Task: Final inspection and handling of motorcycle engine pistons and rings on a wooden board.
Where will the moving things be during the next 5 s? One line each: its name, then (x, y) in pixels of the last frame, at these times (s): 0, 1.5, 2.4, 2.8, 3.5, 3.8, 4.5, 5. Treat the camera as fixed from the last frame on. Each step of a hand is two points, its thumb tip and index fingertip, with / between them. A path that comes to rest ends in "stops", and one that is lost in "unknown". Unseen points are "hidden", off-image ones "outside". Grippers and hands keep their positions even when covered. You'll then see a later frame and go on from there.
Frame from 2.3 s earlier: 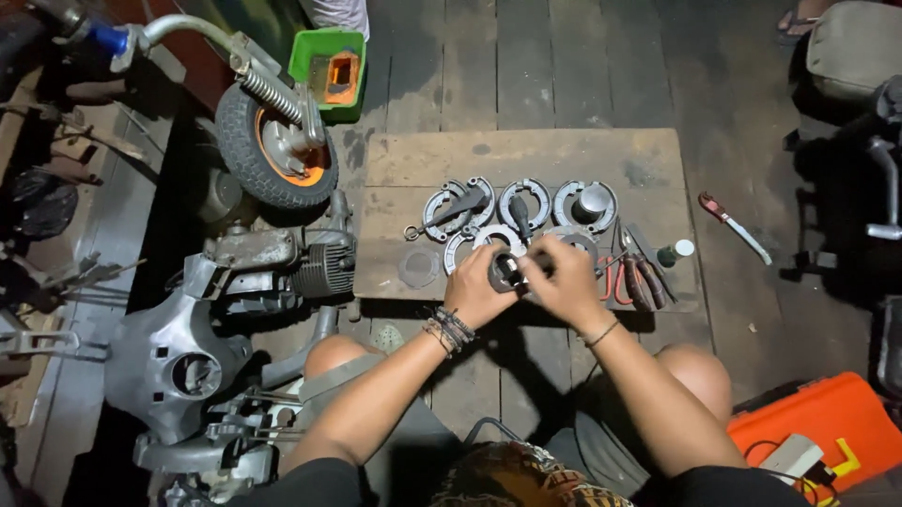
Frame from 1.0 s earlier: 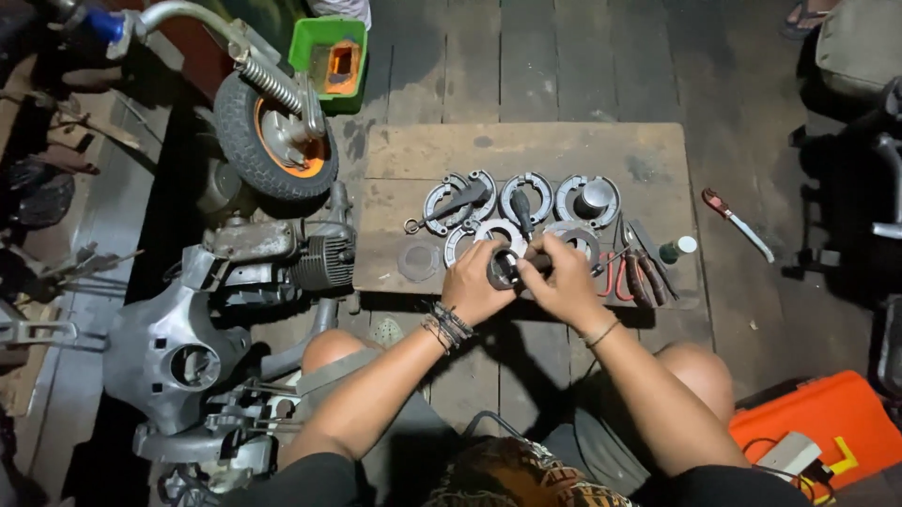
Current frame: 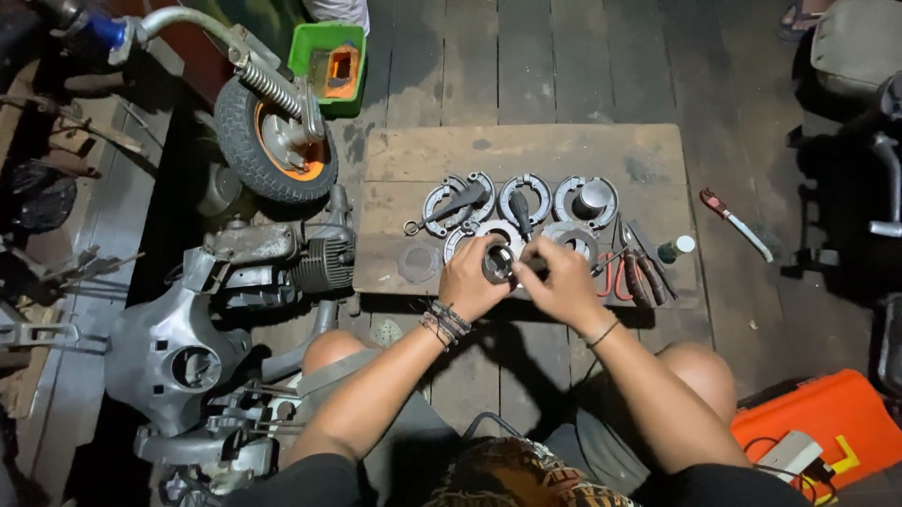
dark rolled piece of sandpaper: (534, 263) (551, 243) (537, 252) stops
right hand: (515, 266)/(523, 262) (541, 237)/(545, 228) (527, 247)/(525, 240) (525, 246)/(523, 239) (526, 246)/(523, 241) (531, 241)/(528, 242) (520, 252)/(519, 247) (534, 243)/(531, 246)

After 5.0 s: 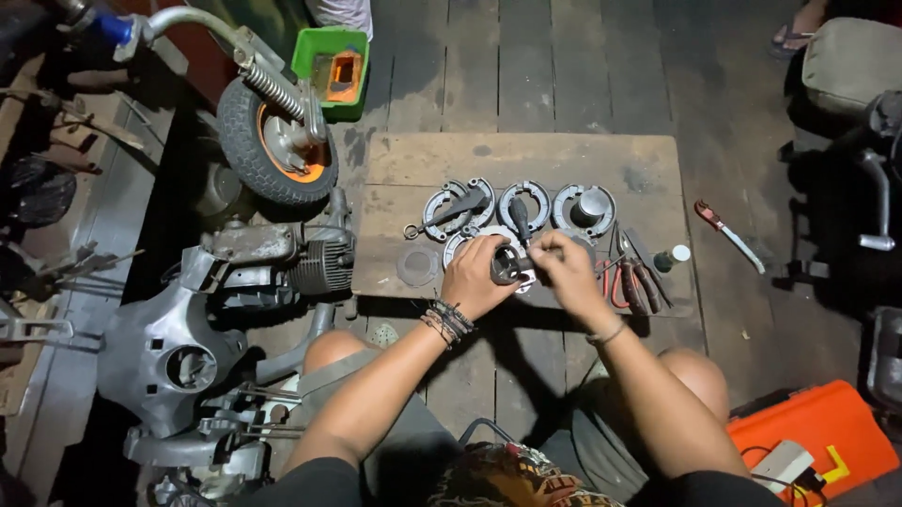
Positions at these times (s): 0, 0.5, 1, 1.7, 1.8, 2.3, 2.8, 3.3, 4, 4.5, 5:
grey metal piston: (505, 265) (505, 265) (506, 266) (505, 264) (508, 268) (504, 265) (505, 265) (506, 267) (507, 266) (515, 288) (516, 287)
dark rolled piece of sandpaper: (533, 261) (549, 255) (539, 254) (548, 253) (541, 258) (548, 250) (538, 259) (541, 254) (565, 243) (552, 254) (540, 264)
left hand: (516, 275)/(508, 240) (517, 276)/(507, 242) (520, 276)/(509, 243) (516, 274)/(507, 242) (520, 277)/(510, 245) (518, 277)/(507, 242) (513, 275)/(507, 243) (518, 277)/(509, 244) (520, 279)/(510, 242) (524, 302)/(521, 271) (521, 297)/(513, 272)
right hand: (534, 248)/(530, 251) (543, 246)/(539, 247) (531, 247)/(528, 244) (538, 246)/(534, 247) (528, 252)/(525, 253) (542, 242)/(539, 240) (540, 243)/(535, 246) (528, 249)/(526, 246) (568, 227)/(563, 239) (514, 288)/(534, 272) (505, 291)/(526, 282)

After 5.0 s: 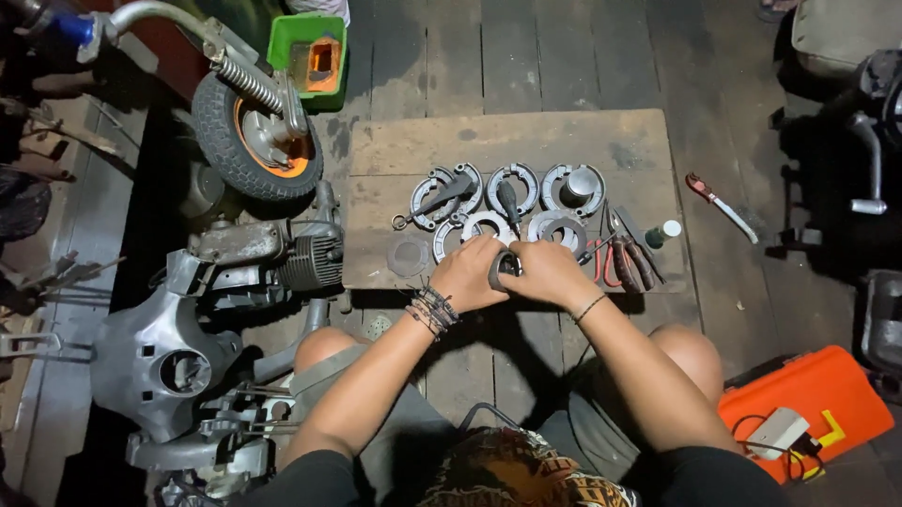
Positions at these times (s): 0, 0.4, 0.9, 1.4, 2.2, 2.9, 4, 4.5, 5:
grey metal piston: (505, 272) (494, 265) (490, 255) stops
left hand: (510, 282)/(500, 257) (518, 293)/(495, 230) (471, 232)/(482, 233) (477, 239)/(485, 239) (466, 226)/(480, 232) (464, 224)/(481, 231) (473, 225)/(495, 239) (470, 222)/(495, 235) (471, 226)/(489, 235)
right hand: (494, 277)/(515, 266) (501, 266)/(509, 267) (512, 259)/(501, 262) (503, 266)/(499, 266) (499, 244)/(511, 265) (505, 252)/(516, 267) (502, 257)/(515, 271) (505, 250)/(517, 266) (504, 247)/(511, 263)

